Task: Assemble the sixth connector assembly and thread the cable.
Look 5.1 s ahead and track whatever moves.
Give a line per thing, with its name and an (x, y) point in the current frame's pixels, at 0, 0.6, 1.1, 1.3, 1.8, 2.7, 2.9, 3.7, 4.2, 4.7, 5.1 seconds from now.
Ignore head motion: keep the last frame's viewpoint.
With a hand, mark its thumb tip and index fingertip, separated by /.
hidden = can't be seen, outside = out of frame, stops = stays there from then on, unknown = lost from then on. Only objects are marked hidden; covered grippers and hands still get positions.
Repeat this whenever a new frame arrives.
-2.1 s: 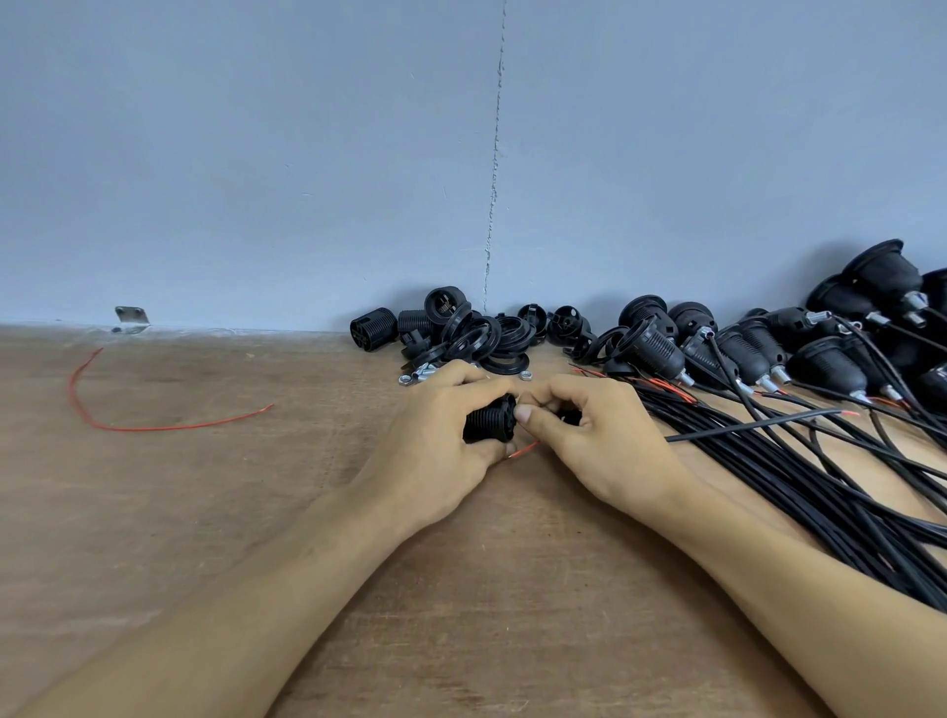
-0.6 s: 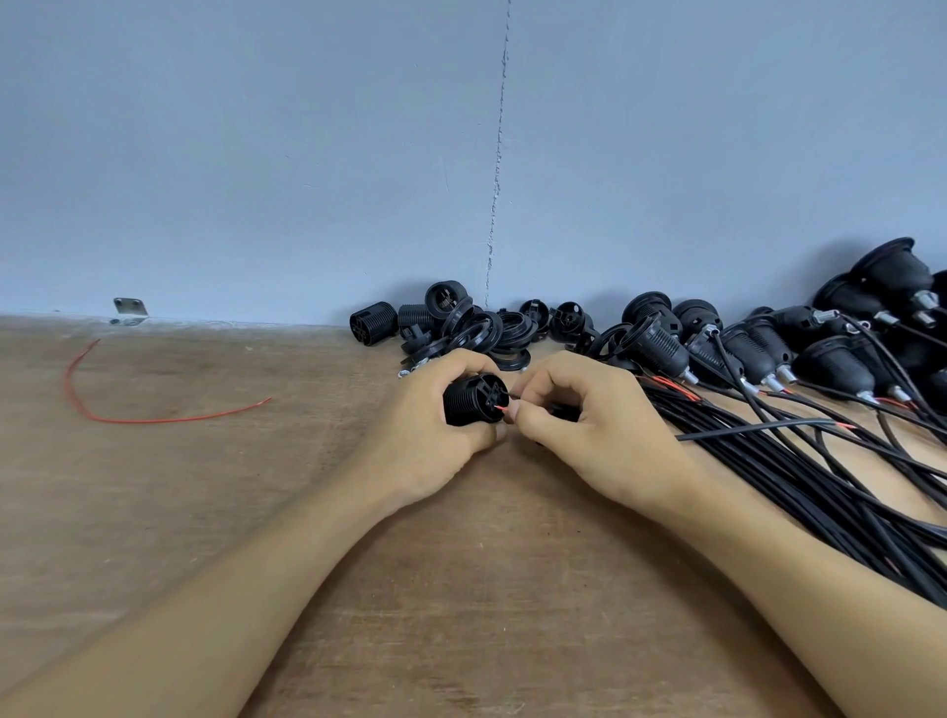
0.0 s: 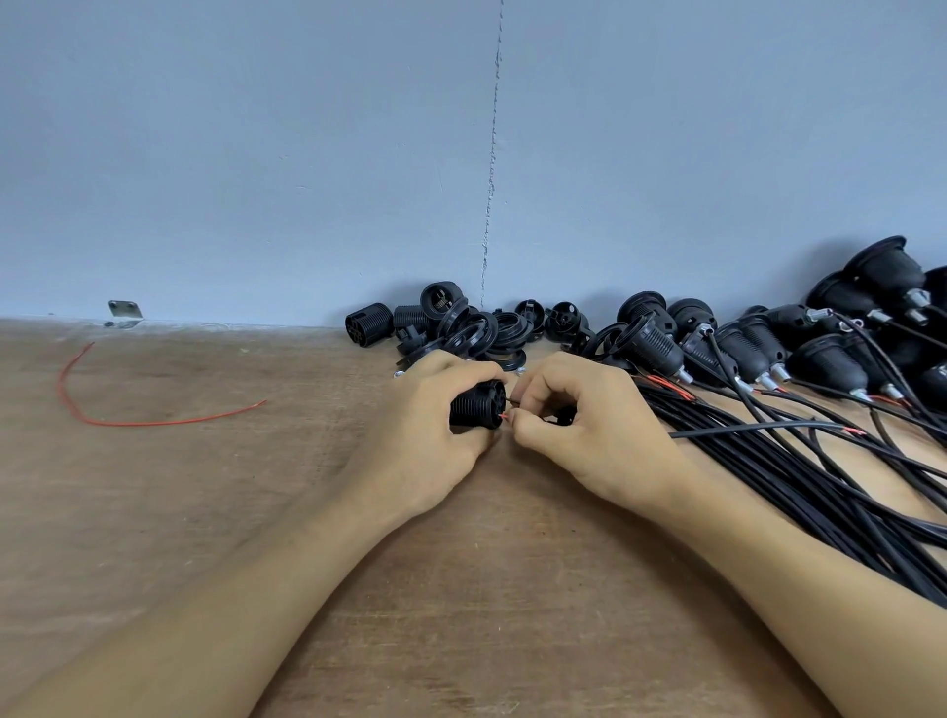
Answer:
black threaded socket body: (478, 406) (476, 410) (482, 417) (482, 419) (481, 411) (485, 412) (495, 415) (489, 410) (489, 408) (493, 413) (492, 397)
black socket cap with metal stem: (565, 413) (565, 411) (561, 416) (561, 416) (567, 410) (566, 400) (576, 420) (552, 414) (550, 413) (540, 415) (543, 401)
black two-wire cable: (762, 426) (761, 424) (761, 425) (762, 426) (766, 425) (781, 426) (622, 422) (864, 442) (876, 446) (865, 453) (885, 464)
left hand: (487, 425)/(511, 370) (504, 433)/(507, 371) (521, 441)/(504, 406) (522, 444)/(511, 410) (517, 433)/(510, 392) (519, 434)/(511, 390) (531, 430)/(519, 381) (522, 430)/(517, 387) (524, 434)/(529, 385) (527, 437)/(534, 386) (530, 383)/(528, 388)
right hand: (514, 420)/(531, 427) (513, 408)/(521, 421) (513, 410)/(518, 424) (513, 411)/(516, 424) (516, 405)/(518, 414) (511, 395)/(510, 408) (543, 390)/(543, 375) (561, 437)/(549, 411) (558, 431)/(540, 403) (547, 421)/(523, 398) (548, 397)/(522, 391)

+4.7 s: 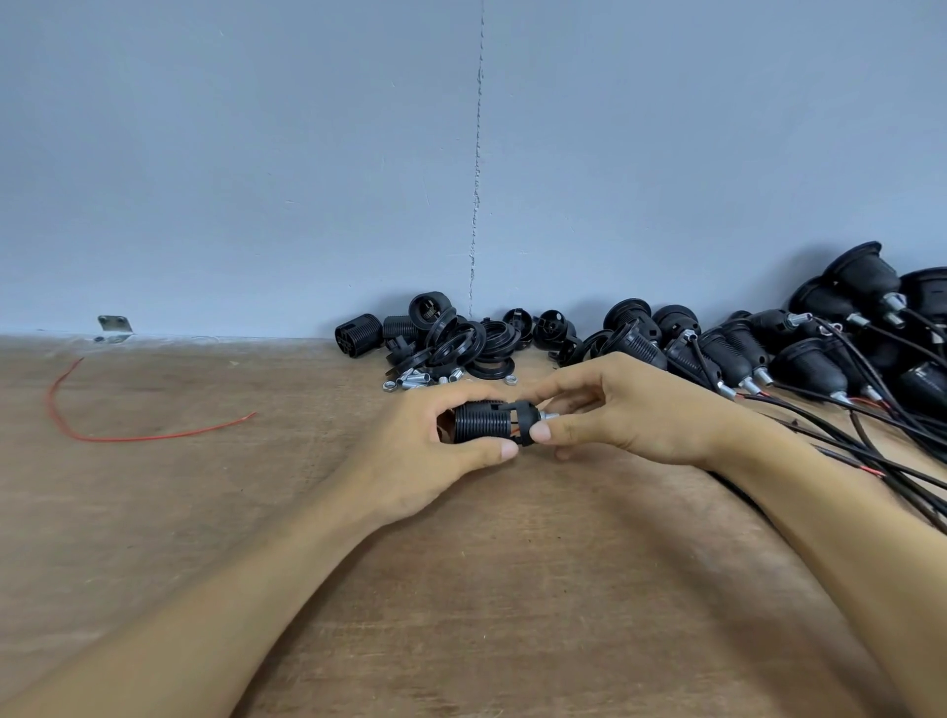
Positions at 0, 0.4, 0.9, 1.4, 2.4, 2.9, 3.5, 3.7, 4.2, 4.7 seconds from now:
black threaded socket body: (479, 422) (478, 407) (479, 412) (474, 411) (478, 407) (503, 416) (498, 418) (498, 417) (504, 395) (504, 395)
black socket cap with metal stem: (525, 423) (528, 410) (514, 408) (508, 408) (510, 404) (536, 418) (533, 420) (533, 419) (541, 402) (540, 402)
black two-wire cable: (836, 456) (855, 467) (804, 453) (793, 450) (790, 458) (777, 460) (771, 462) (776, 462) (782, 463) (797, 478)
black plastic shade ring: hidden hidden hidden hidden hidden hidden hidden hidden (448, 351) (471, 394)
left hand: (513, 445)/(520, 394) (514, 392)/(513, 397) (496, 367)/(486, 406) (490, 364)/(486, 401) (494, 378)/(492, 389) (440, 370)/(441, 358) (393, 394)/(417, 375) (390, 391)/(417, 368) (440, 368)/(430, 340) (463, 382)/(474, 378)
right hand: (532, 430)/(508, 407) (533, 405)/(508, 400) (515, 410)/(498, 403) (504, 416)/(503, 414) (502, 416)/(478, 393) (509, 440)/(502, 387) (506, 441)/(502, 391) (507, 439)/(502, 391) (512, 421)/(510, 374) (511, 423)/(509, 373)

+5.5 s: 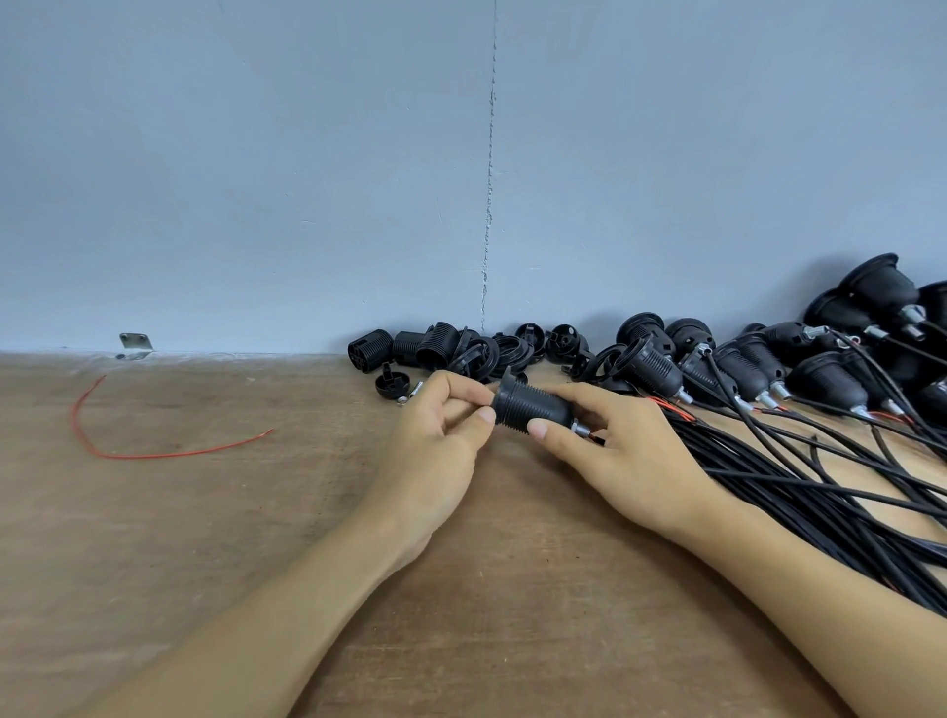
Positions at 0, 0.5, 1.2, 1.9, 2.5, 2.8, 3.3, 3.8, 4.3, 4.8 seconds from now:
black threaded socket body: (527, 406) (525, 404) (528, 403) (533, 396) (535, 401) (536, 402) (526, 413) (528, 410) (549, 389) (594, 342)
black socket cap with metal stem: (561, 415) (561, 411) (563, 414) (567, 407) (566, 411) (567, 411) (557, 420) (560, 416) (579, 400) (623, 354)
black two-wire cable: (821, 486) (821, 487) (819, 490) (820, 505) (827, 520) (833, 521) (827, 520) (835, 525) (840, 513) (866, 508)
black plastic shade ring: (503, 398) (503, 396) (505, 395) (512, 389) (514, 397) (513, 399) (505, 408) (505, 407) (531, 385) (571, 336)
left hand: (487, 411)/(497, 399) (495, 424)/(502, 399) (485, 390)/(480, 378) (478, 369)/(496, 377) (475, 363)/(499, 375) (471, 368)/(498, 390) (474, 361)/(497, 368) (471, 363)/(506, 386) (480, 370)/(511, 391) (490, 386)/(522, 416)
right hand: (533, 424)/(528, 400) (536, 419)/(530, 396) (538, 417)/(532, 392) (541, 413)/(537, 382) (539, 414)/(538, 388) (541, 415)/(538, 387) (531, 428)/(528, 401) (532, 428)/(526, 394) (553, 403)/(549, 373) (602, 360)/(618, 310)

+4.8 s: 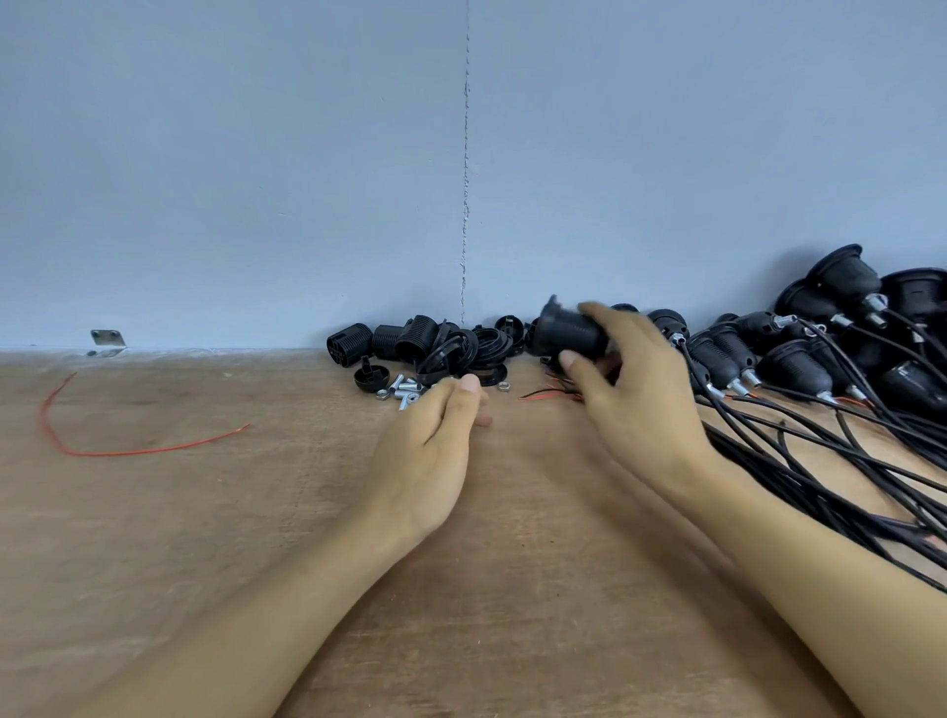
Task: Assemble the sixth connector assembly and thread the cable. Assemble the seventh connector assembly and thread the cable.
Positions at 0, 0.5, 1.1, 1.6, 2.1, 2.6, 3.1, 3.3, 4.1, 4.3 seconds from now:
black threaded socket body: (567, 332) (659, 303) stops
black socket cap with metal stem: (596, 343) (634, 332) (675, 319) stops
black two-wire cable: (821, 486) (813, 477) (759, 449) stops
black plastic shade ring: (545, 326) (658, 291) stops
small threaded metal tube: hidden hidden hidden hidden hidden hidden hidden (400, 412) (490, 429) (492, 429)
left hand: (466, 376)/(498, 406) (490, 391)/(513, 434) (473, 427)/(491, 422) (419, 408)/(403, 386) (425, 411)/(425, 403) (372, 416)/(372, 375) (405, 402)/(412, 394) (406, 409)/(401, 414) (451, 426)/(412, 409) (444, 423)/(426, 417)
right hand: (577, 350)/(593, 300) (628, 350)/(640, 311) (533, 413)/(517, 405) (518, 430)/(509, 425) (516, 431)/(508, 426) (506, 440)/(495, 435) (478, 463)/(466, 458) (479, 464)/(466, 459) (496, 417)/(491, 428) (499, 416)/(494, 427)

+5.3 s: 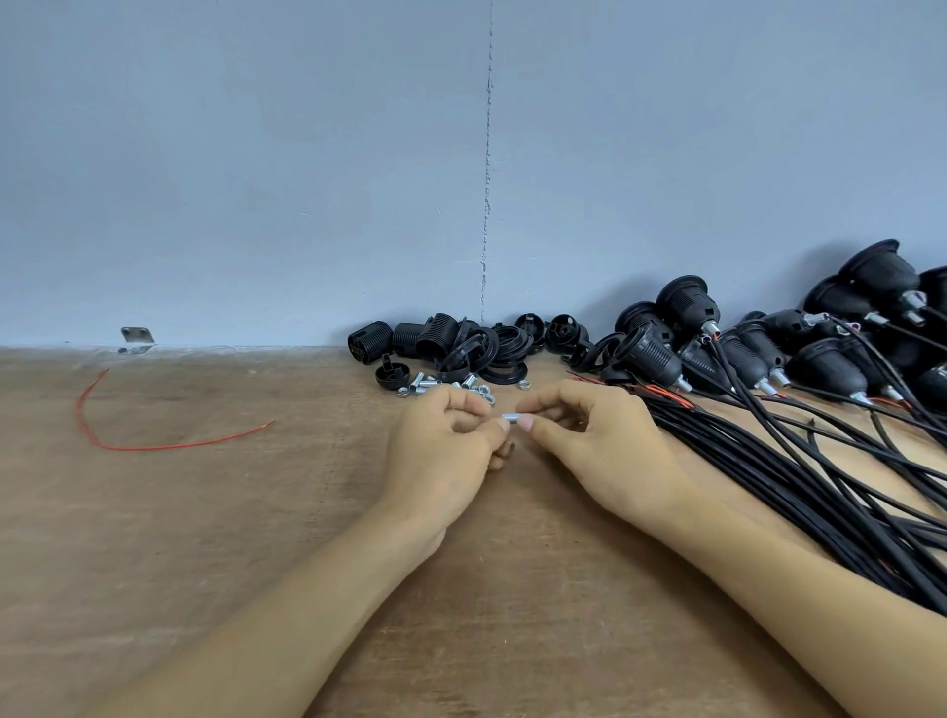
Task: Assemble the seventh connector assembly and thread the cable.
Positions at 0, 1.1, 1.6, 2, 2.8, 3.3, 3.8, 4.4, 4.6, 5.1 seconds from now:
small threaded metal tube: (511, 419) (516, 419) (510, 414) (512, 404) (518, 395) (517, 393) (518, 397) (528, 405) (534, 406) (528, 401)
small silver hex nut: (499, 420) (502, 422) (501, 416) (503, 402) (511, 392) (512, 393) stops
left hand: (499, 422)/(490, 412) (504, 430)/(521, 411) (502, 420)/(511, 400) (503, 409)/(503, 389) (510, 402)/(510, 380) (507, 392)/(516, 399) (508, 411)/(513, 390) (515, 418)/(529, 392) (517, 414)/(527, 390) (514, 412)/(524, 381)
right hand: (521, 420)/(514, 413) (527, 420)/(520, 410) (517, 417)/(509, 407) (521, 404)/(517, 402) (527, 393)/(523, 393) (524, 399)/(522, 386) (527, 393)/(525, 393) (533, 367)/(544, 437) (536, 363)/(542, 438) (536, 369)/(537, 430)

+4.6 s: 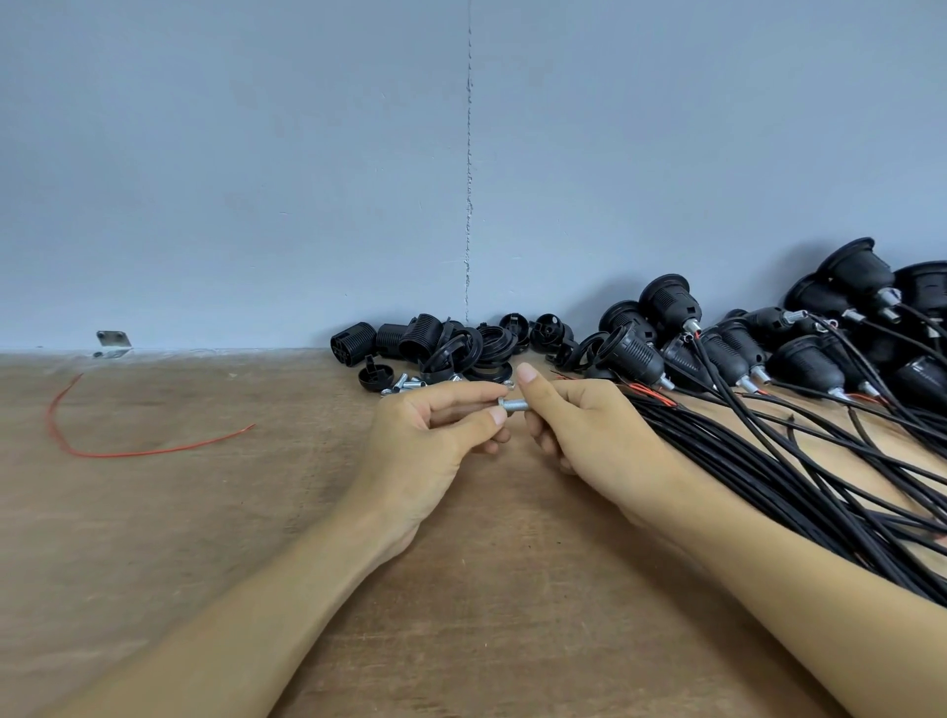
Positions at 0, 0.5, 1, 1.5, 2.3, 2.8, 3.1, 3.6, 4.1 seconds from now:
small silver hex nut: (502, 404) (498, 398) (500, 401) (501, 400) (514, 405) (523, 414) stops
left hand: (500, 414)/(509, 390) (496, 412)/(506, 381) (496, 412)/(506, 385) (499, 414)/(504, 377) (453, 356)/(489, 360) (459, 359)/(496, 367) (458, 362)/(508, 377) (454, 362)/(514, 395) (471, 412)/(483, 414)
right hand: (518, 362)/(525, 438) (519, 369)/(519, 431) (526, 358)/(522, 421) (514, 380)/(518, 425) (519, 374)/(525, 430) (521, 381)/(529, 425) (524, 382)/(531, 426) (526, 382)/(533, 426) (525, 409)/(524, 409)

